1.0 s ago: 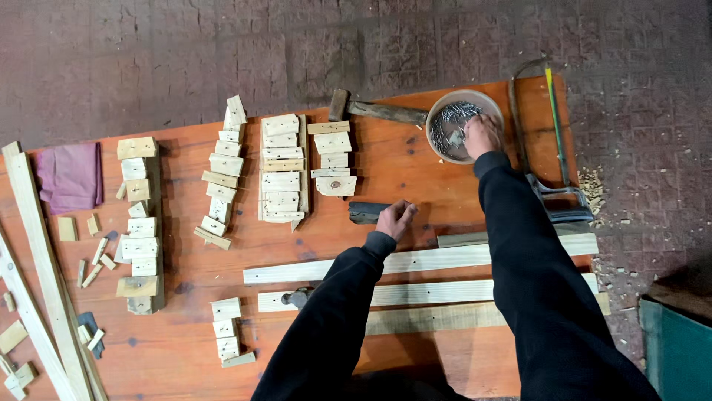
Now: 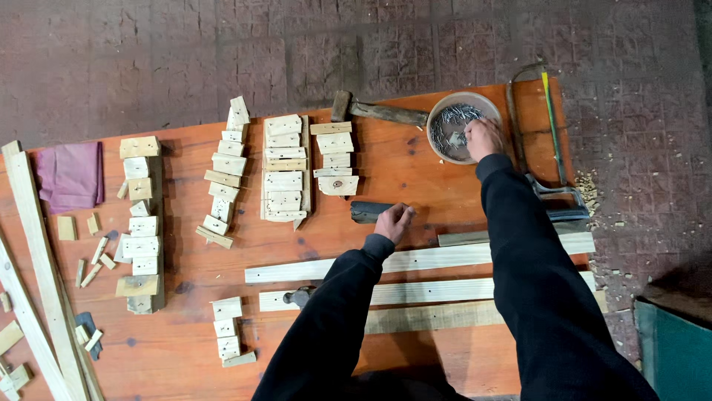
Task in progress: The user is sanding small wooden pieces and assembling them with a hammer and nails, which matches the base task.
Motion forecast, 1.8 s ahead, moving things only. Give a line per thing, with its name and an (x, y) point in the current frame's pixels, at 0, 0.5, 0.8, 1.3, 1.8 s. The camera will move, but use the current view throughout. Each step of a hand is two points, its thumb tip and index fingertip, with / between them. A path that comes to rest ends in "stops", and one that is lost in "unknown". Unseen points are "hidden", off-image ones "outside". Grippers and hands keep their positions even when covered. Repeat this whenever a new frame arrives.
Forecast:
right hand: (468, 132)/(467, 132) (458, 126)/(458, 121) (453, 127)/(455, 124) (463, 122)/(459, 120) (467, 122)/(463, 120)

